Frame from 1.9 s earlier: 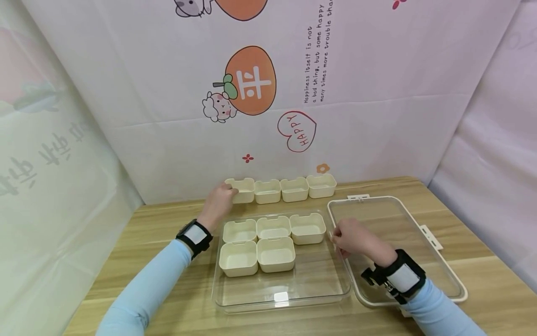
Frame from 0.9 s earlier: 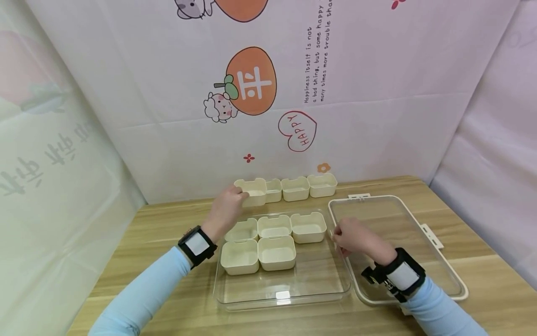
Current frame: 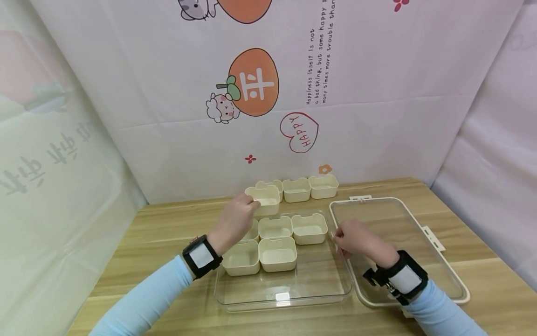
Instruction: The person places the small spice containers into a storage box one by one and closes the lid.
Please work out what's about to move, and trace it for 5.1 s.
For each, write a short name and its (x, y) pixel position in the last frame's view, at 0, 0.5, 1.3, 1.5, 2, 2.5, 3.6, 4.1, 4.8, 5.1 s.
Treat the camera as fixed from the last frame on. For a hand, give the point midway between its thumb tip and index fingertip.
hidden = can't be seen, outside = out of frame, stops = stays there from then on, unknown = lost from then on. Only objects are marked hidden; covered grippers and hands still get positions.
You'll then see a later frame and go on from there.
small cream spice container: (263, 200) (271, 203) (282, 209) (285, 211) (295, 215) (303, 221) (319, 235) (321, 239) (320, 243) (319, 245)
left hand: (259, 207) (265, 211) (275, 217) (277, 219) (287, 223) (294, 230) (309, 244) (310, 249) (310, 254) (310, 257)

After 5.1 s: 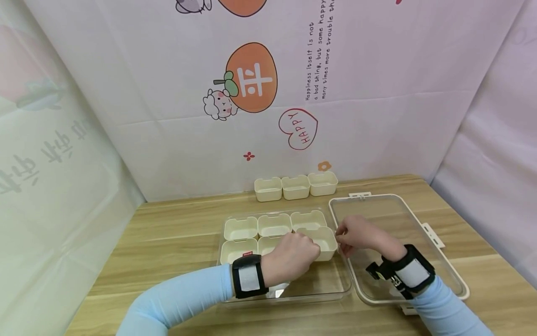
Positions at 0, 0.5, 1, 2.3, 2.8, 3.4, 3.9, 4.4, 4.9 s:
left hand: (309, 255) (312, 257) (313, 258) (315, 259) (313, 259) (312, 259) (313, 259) (307, 250) (298, 218)

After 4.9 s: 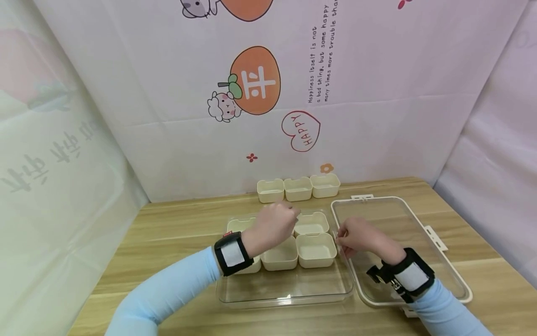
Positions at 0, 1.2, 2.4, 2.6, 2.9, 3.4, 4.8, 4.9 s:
left hand: (300, 219) (282, 192) (273, 189) (272, 189) stops

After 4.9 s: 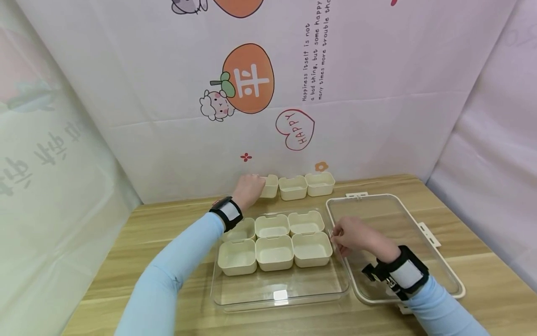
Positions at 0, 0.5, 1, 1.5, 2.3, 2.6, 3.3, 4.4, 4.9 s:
small cream spice container: (268, 187) (268, 185) (267, 189) (265, 194) (261, 205) (258, 212) (245, 231) (241, 260) (241, 268)
left hand: (264, 186) (262, 188) (260, 195) (259, 202) (251, 219) (246, 228) (234, 243) (232, 274) (230, 281)

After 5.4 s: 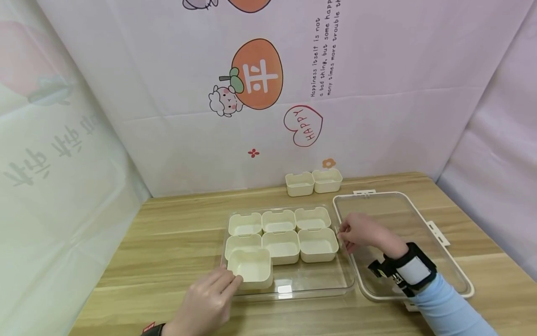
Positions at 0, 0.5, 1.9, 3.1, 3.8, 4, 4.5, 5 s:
small cream spice container: (250, 268) (249, 272) (246, 276) stops
left hand: (240, 281) (239, 285) (236, 294) (232, 294) (261, 254) (268, 238) (279, 209) (292, 189)

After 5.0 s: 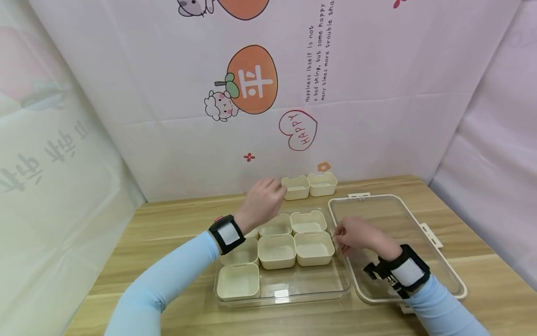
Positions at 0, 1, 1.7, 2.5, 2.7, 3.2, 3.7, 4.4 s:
left hand: (288, 192) (294, 179) (292, 188) (295, 187) (296, 186) (297, 186) (297, 182) (293, 181)

